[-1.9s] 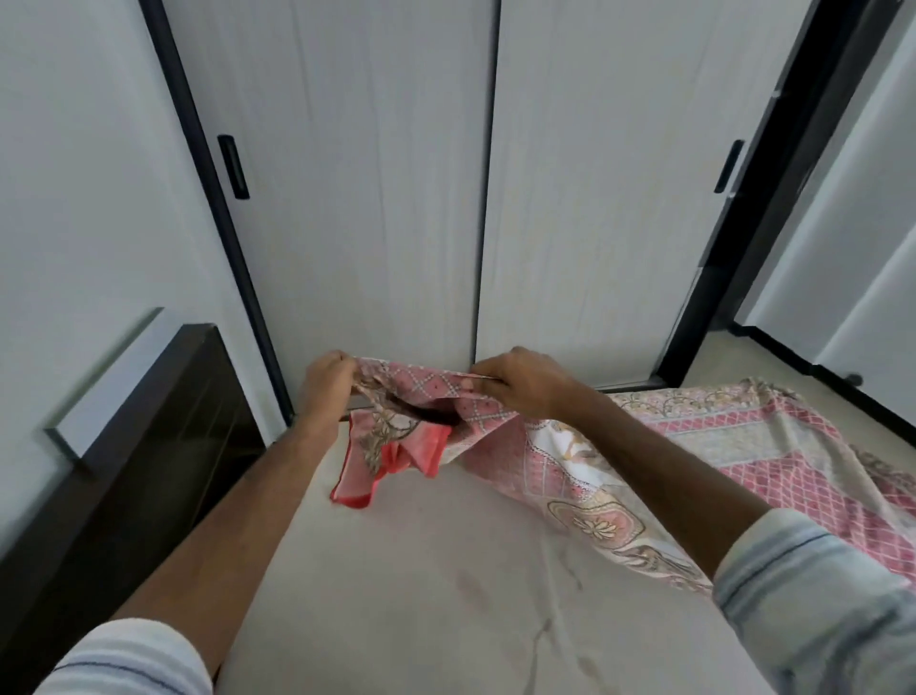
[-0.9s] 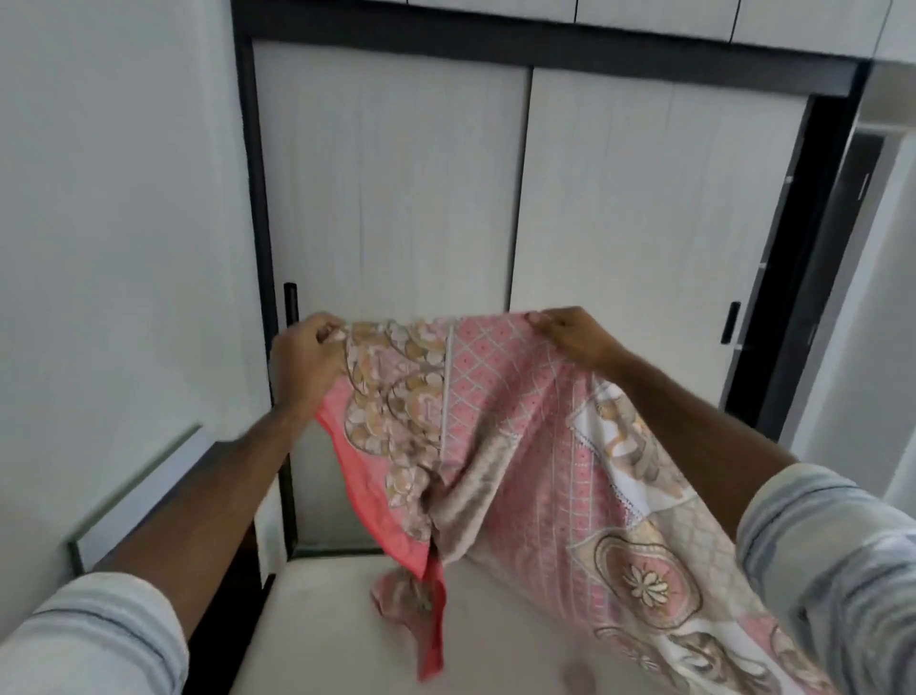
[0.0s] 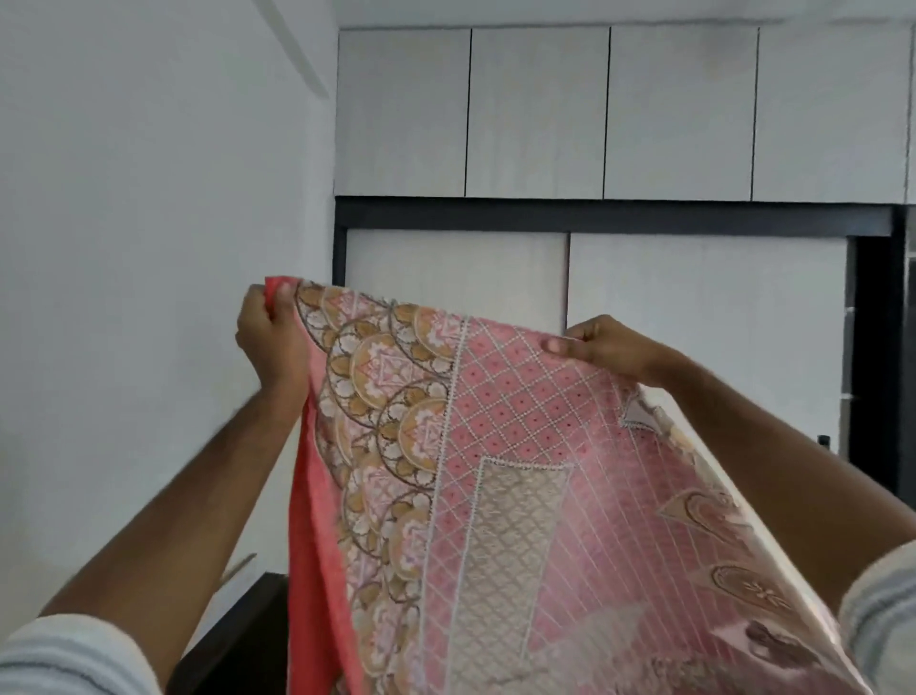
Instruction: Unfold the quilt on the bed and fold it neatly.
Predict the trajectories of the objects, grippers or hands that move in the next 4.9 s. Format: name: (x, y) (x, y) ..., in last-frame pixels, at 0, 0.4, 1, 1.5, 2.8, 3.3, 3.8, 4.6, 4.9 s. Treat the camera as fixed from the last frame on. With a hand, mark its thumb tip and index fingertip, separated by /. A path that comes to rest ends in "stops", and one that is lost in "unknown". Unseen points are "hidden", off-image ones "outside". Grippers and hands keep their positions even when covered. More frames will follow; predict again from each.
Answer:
pink patterned quilt: (515, 516) (478, 569) (511, 641) outside outside (731, 559) (629, 578) outside outside
left hand: (281, 288)/(291, 303) (288, 297)/(292, 315) (305, 430)/(304, 459) (511, 516)/(512, 508) (605, 482)/(605, 482) (527, 384)/(515, 393) (401, 366)/(403, 365) (483, 507)/(476, 466) (599, 546)/(572, 501)
right hand: (545, 345)/(574, 372) (600, 453)/(628, 479) (599, 461)/(613, 481) (505, 492)/(527, 519) outside (791, 322)/(797, 347) (668, 365)/(692, 391) (584, 466)/(600, 477) (568, 521)/(583, 537)

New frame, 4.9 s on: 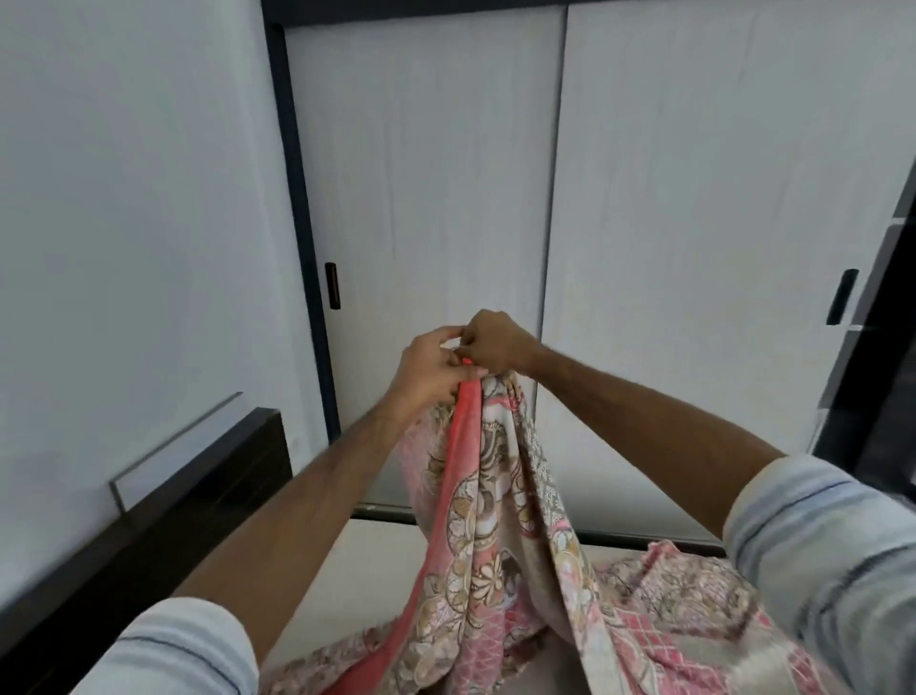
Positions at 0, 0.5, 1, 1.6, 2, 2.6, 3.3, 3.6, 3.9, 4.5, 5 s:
pink patterned quilt: (508, 573) (548, 585) (570, 622) (543, 597) (572, 548) (544, 588) (581, 622) (598, 638) (600, 622) (583, 616) (647, 625)
left hand: (481, 375)/(465, 333) (480, 342)/(501, 338) (477, 330)/(495, 320) (469, 306)/(484, 298) (419, 294)/(426, 290) (438, 372)/(436, 338) (542, 376)/(565, 371) (548, 378)/(571, 370) (548, 382)/(567, 375) (536, 364)/(554, 352) (529, 353)/(539, 344)
right hand: (456, 352)/(471, 368) (561, 422)/(573, 406) (624, 500)/(633, 496) (574, 556)/(590, 533) (590, 414)/(576, 395) (574, 369)/(573, 374) (615, 447)/(628, 435) (665, 487)/(673, 485) (699, 469)/(714, 464) (747, 675)/(748, 677) (757, 403)/(744, 429)

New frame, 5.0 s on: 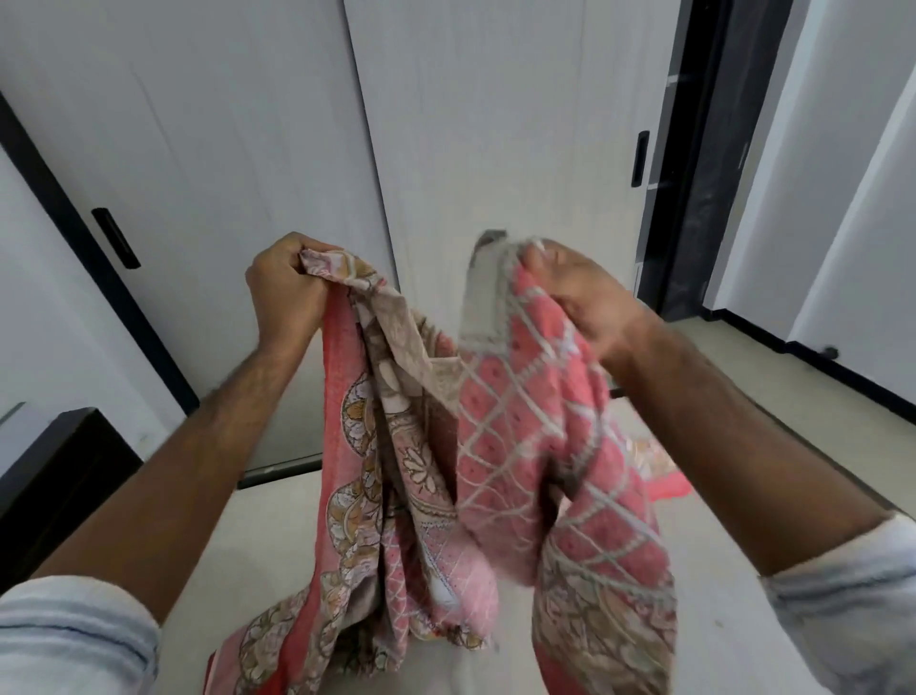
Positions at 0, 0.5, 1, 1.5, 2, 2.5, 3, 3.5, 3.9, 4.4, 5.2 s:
pink patterned quilt: (472, 494) (441, 552) (443, 569) (434, 550) (421, 535) (421, 557) (432, 548) (408, 608) (397, 624) stops
left hand: (329, 265)/(338, 252) (337, 357)/(343, 339) (418, 380)/(414, 363) (397, 328)/(399, 318) (290, 342)/(286, 333) (327, 391)/(320, 391) (305, 442)/(314, 428) (355, 515)/(372, 482) (381, 516)/(383, 509) (407, 524)/(403, 522) (448, 525)/(436, 514)
right hand: (504, 258)/(503, 289) (470, 294)/(468, 315) (409, 375)/(411, 365) (476, 537)/(481, 545) (529, 476)/(530, 479) (494, 410)/(485, 405) (526, 342)/(518, 342) (401, 457)/(398, 465) (396, 508)/(386, 499) (426, 522)/(406, 523) (456, 520)/(441, 528)

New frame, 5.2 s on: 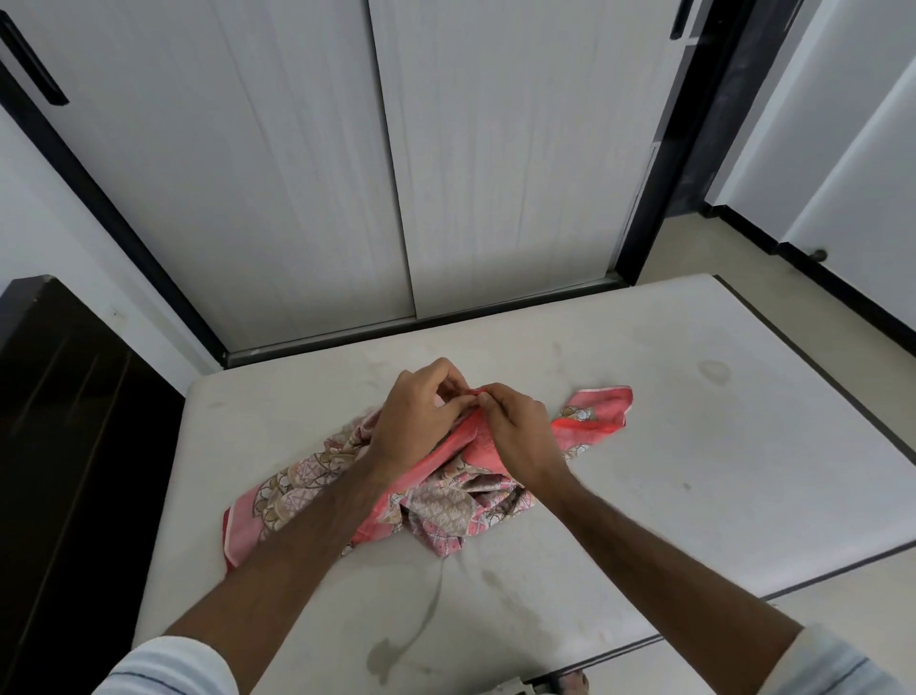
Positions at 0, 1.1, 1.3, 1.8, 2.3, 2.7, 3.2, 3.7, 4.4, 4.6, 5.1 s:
pink patterned quilt: (429, 487) (452, 527) (475, 536) (484, 542) (478, 554) (609, 514) outside outside outside outside outside
left hand: (477, 398)/(464, 388) (545, 513)/(553, 521) (541, 538)/(569, 550) (506, 554)/(535, 548) (495, 524)/(518, 493) (628, 465)/(628, 448) outside outside outside outside outside
right hand: (486, 393)/(468, 401) (703, 611)/(675, 621) (709, 646)/(680, 659) outside outside outside unknown

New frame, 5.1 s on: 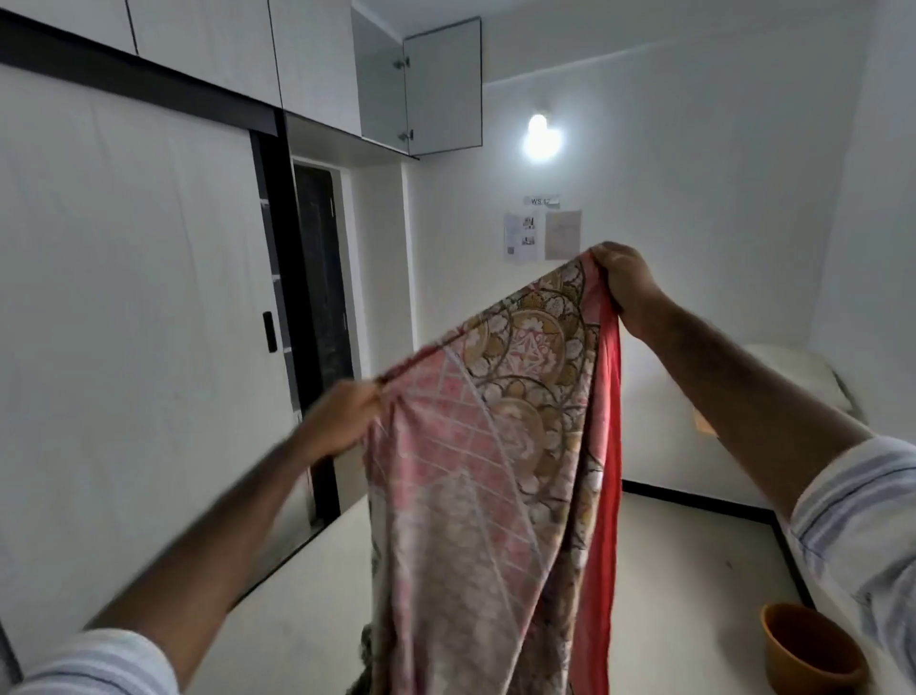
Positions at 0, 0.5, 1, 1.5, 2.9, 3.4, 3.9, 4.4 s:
pink patterned quilt: (494, 487) (441, 470) (472, 483) (422, 518) (350, 472) (357, 522) (353, 537) (358, 560)
left hand: (409, 393)/(383, 421) (371, 439)/(363, 446) (396, 523)/(375, 557) (315, 488)/(322, 508) (247, 466)/(270, 463) (288, 433)/(289, 424) (292, 428)/(280, 420) (290, 472)/(272, 446)
right hand: (596, 254)/(581, 262) (520, 227)/(501, 223) (463, 233)/(444, 240) (461, 251)/(439, 255) (364, 266)/(361, 279) (323, 390)/(309, 389) (297, 433)/(281, 427) (299, 420)/(294, 423)

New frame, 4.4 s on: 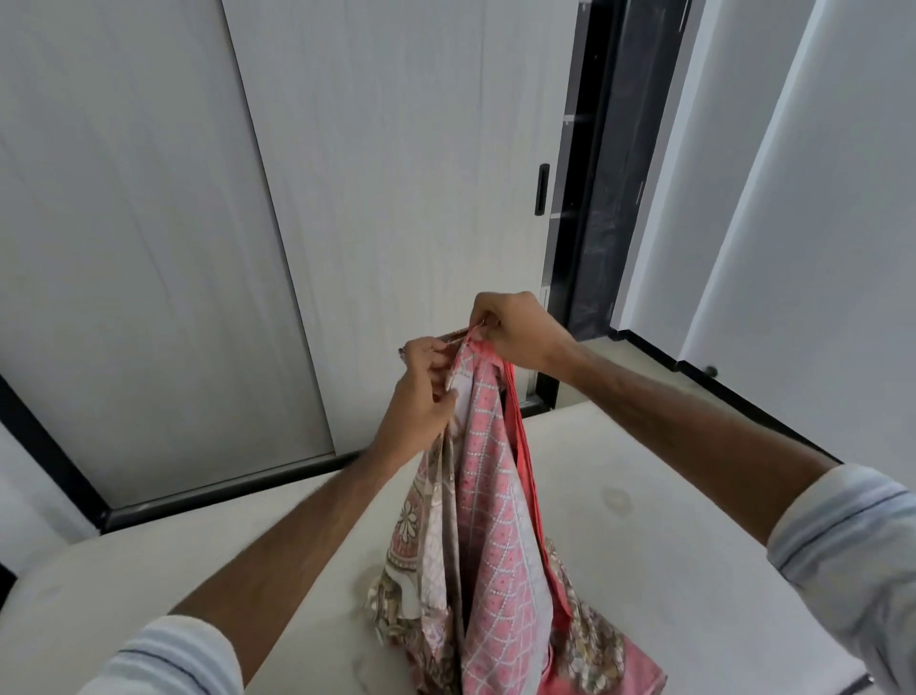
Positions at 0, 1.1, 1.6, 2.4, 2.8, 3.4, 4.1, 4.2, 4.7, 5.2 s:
pink patterned quilt: (487, 552) (517, 480) (532, 427) (447, 437) (401, 385) (316, 361) (238, 385) (201, 388) (241, 430) (255, 413)
left hand: (455, 388)/(441, 350) (457, 419)/(446, 416) (402, 435)/(387, 439) (227, 329)/(236, 321) (142, 9)/(161, 4) outside outside outside (140, 292)/(207, 280) (144, 209)/(123, 220)
right hand: (483, 328)/(476, 330) (562, 220)/(563, 218) (613, 103)/(607, 103) (612, 182)/(607, 184) (556, 103)/(547, 100) (575, 141)/(574, 145) (395, 22)/(382, 14) outside (254, 63)/(248, 60) (267, 129)/(245, 125)

